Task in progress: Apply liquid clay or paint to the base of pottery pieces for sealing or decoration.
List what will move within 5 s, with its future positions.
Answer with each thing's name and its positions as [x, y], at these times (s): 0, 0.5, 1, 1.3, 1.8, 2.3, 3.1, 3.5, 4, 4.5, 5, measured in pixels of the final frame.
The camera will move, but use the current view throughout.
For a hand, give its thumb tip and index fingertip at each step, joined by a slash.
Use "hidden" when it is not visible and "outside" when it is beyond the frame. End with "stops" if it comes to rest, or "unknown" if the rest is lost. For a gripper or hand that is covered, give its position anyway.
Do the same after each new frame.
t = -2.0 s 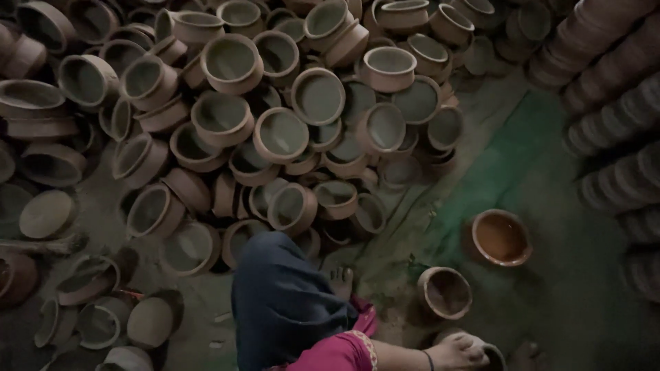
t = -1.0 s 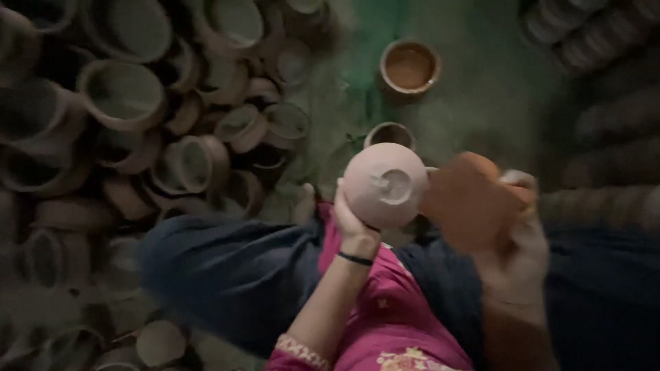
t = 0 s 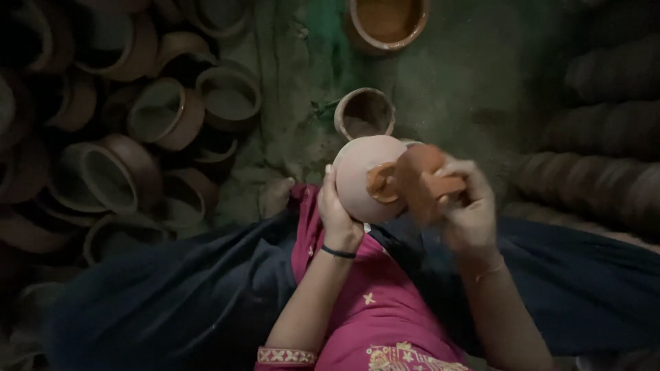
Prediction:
small clay pot: [373, 178] [377, 179] [372, 180] [364, 167] [381, 185] [375, 168] [363, 175] [350, 176] [377, 199] [381, 198] [388, 202]
orange-stained sponge: [426, 183] [460, 188] [405, 155] [403, 193] [421, 160] [415, 196] [396, 182] [406, 172] [388, 139] [404, 195] [404, 178]
left hand: [326, 167]/[349, 157] [327, 167]/[348, 157] [300, 174]/[353, 158] [294, 172]/[344, 155] [316, 180]/[364, 167] [329, 168]/[352, 151] [320, 179]/[346, 162] [312, 181]/[334, 163] [314, 220]/[368, 207] [342, 194]/[392, 186] [360, 197]/[402, 189]
right hand: [437, 197]/[436, 175] [454, 209]/[460, 181] [402, 181]/[399, 162] [398, 208]/[392, 198] [415, 181]/[411, 164] [405, 220]/[398, 219] [371, 217]/[362, 209] [393, 193]/[393, 180] [396, 165]/[378, 145] [416, 207]/[396, 197] [416, 199]/[393, 182]

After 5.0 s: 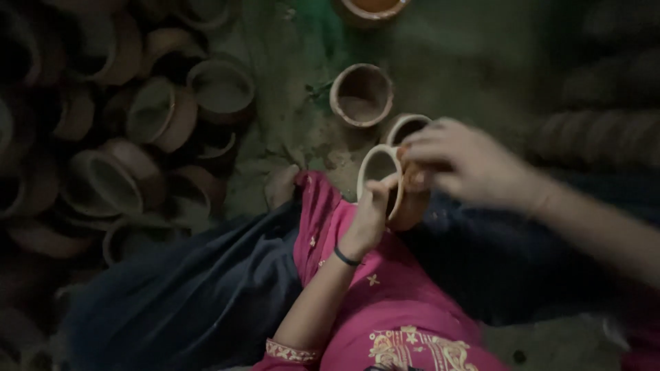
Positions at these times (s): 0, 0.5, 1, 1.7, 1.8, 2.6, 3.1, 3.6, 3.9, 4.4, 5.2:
small clay pot: [392, 188] [383, 187] [383, 192] [365, 193] [375, 193] [455, 170] [392, 111] [366, 98] [362, 108] [354, 109] [368, 82]
orange-stained sponge: [412, 165] [401, 164] [391, 164] [378, 166] [376, 166] [411, 168] [449, 94] [373, 58] [369, 132] [348, 81] [378, 57]
left hand: [363, 180]/[408, 174] [371, 183]/[395, 178] [339, 188]/[385, 189] [324, 181]/[360, 170] [342, 200]/[374, 179] [325, 178]/[381, 171] [342, 96]/[349, 94] [326, 131]/[318, 109] [338, 139]/[325, 113] [340, 146]/[321, 114] [338, 119]/[314, 90]
right hand: [423, 188]/[401, 167] [412, 182]/[395, 175] [396, 198]/[383, 184] [383, 205]/[368, 196] [383, 183]/[368, 172] [389, 153]/[383, 159] [480, 78]/[467, 67] [368, 65]/[369, 56] [378, 160]/[364, 151] [364, 107]/[353, 103] [396, 83]/[391, 61]

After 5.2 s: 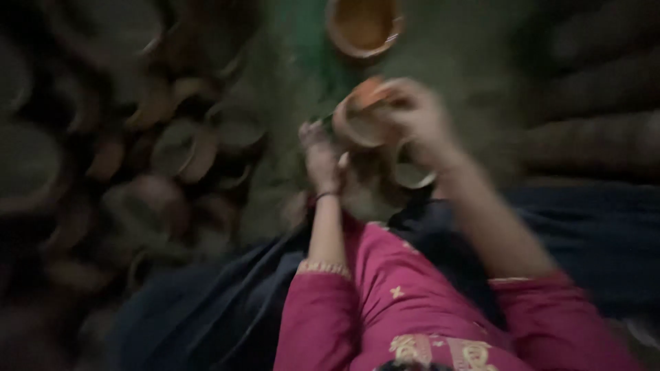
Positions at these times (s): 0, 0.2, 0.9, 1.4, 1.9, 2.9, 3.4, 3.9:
small clay pot: [365, 117] [370, 124] [155, 101] [99, 116] [84, 116] [76, 126] [28, 183] [28, 183]
orange-stained sponge: [371, 95] [455, 136] [480, 156] [473, 170] [466, 163] [468, 150] [493, 144] [547, 128]
small pale clay pot: [412, 165] [412, 165] [412, 165] [412, 165] [412, 165] [412, 165] [412, 165] [398, 168]
left hand: [349, 149]/[325, 126] [359, 147]/[370, 131] [239, 102]/[220, 103] [190, 97]/[164, 96] [174, 94]/[165, 93] [183, 95]/[181, 97] [323, 119]/[321, 109] [401, 194]/[415, 182]
right hand: [391, 116]/[384, 98] [464, 128]/[465, 113] [489, 151]/[495, 138] [483, 160]/[486, 147] [478, 157]/[483, 143] [482, 142]/[486, 128] [519, 139]/[518, 120] [574, 148]/[559, 131]

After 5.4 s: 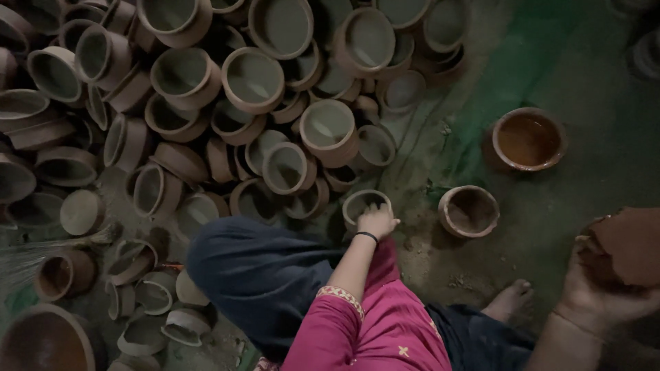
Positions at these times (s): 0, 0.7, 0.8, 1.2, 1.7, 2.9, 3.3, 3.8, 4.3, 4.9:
orange-stained sponge: [625, 249] [624, 253] [625, 252] [621, 255] [619, 254] [610, 251] [609, 245] [607, 249] [599, 235] [485, 118]
small pale clay pot: [367, 212] [362, 211] [363, 212] [360, 213] [357, 212] [362, 216] [362, 224] [360, 229] [355, 228] [365, 255]
left hand: [399, 219]/[384, 209] [391, 201]/[387, 210] [394, 205]/[387, 211] [387, 202]/[378, 213] [369, 194]/[352, 192] [385, 214]/[371, 192] [388, 204]/[371, 198] [380, 199]/[373, 201] [406, 225]/[385, 201] [410, 255]/[374, 227]
right hand: outside/[644, 235] outside/[644, 246] outside/[644, 244] [658, 283]/[643, 248] outside/[644, 240] [646, 277]/[633, 242] [642, 268]/[632, 238] [643, 272]/[631, 239] [639, 259]/[624, 227] [484, 132]/[487, 115]

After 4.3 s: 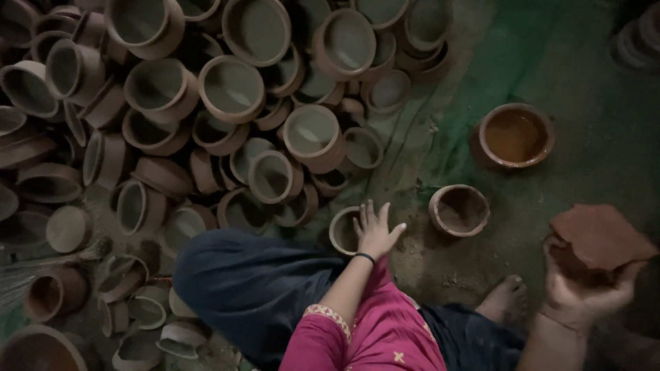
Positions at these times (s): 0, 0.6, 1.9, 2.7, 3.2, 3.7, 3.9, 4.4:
orange-stained sponge: [597, 242] [484, 122] [512, 170] [517, 159] [518, 168] [516, 154] [511, 148] [511, 156]
small pale clay pot: [353, 231] [360, 262] [347, 230] [347, 221] [347, 221] [347, 221] [347, 210] [357, 217]
left hand: [404, 229]/[382, 204] [407, 259]/[372, 230] [387, 263]/[374, 230] [273, 348]/[280, 324] unknown
right hand: [636, 267]/[622, 234] [482, 137]/[486, 120] [506, 183]/[509, 163] [509, 171]/[513, 150] [510, 186]/[514, 164] [509, 175]/[513, 148] stops

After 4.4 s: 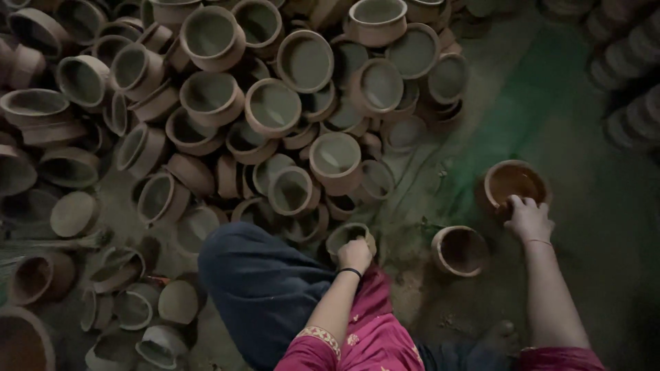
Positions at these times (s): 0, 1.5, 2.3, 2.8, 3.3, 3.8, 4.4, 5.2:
orange-stained sponge: [511, 207] [477, 277] [431, 280] [439, 279] [437, 276] [436, 280] [430, 265] [416, 243]
small pale clay pot: [350, 244] [431, 279] [423, 275] [429, 276] [430, 277] [438, 278] [423, 256] [402, 291]
left hand: [365, 246]/[363, 247] [391, 250]/[409, 255] [386, 246]/[405, 248] [391, 248]/[410, 250] [391, 248]/[409, 250] [400, 249]/[416, 252] [375, 234]/[412, 237] [363, 249]/[408, 255]
right hand: [506, 224]/[511, 200] [473, 296]/[476, 273] [435, 311]/[431, 284] [451, 301]/[442, 280] [443, 298]/[443, 276] [445, 302]/[440, 276] [413, 282]/[410, 271] [428, 264]/[414, 252]

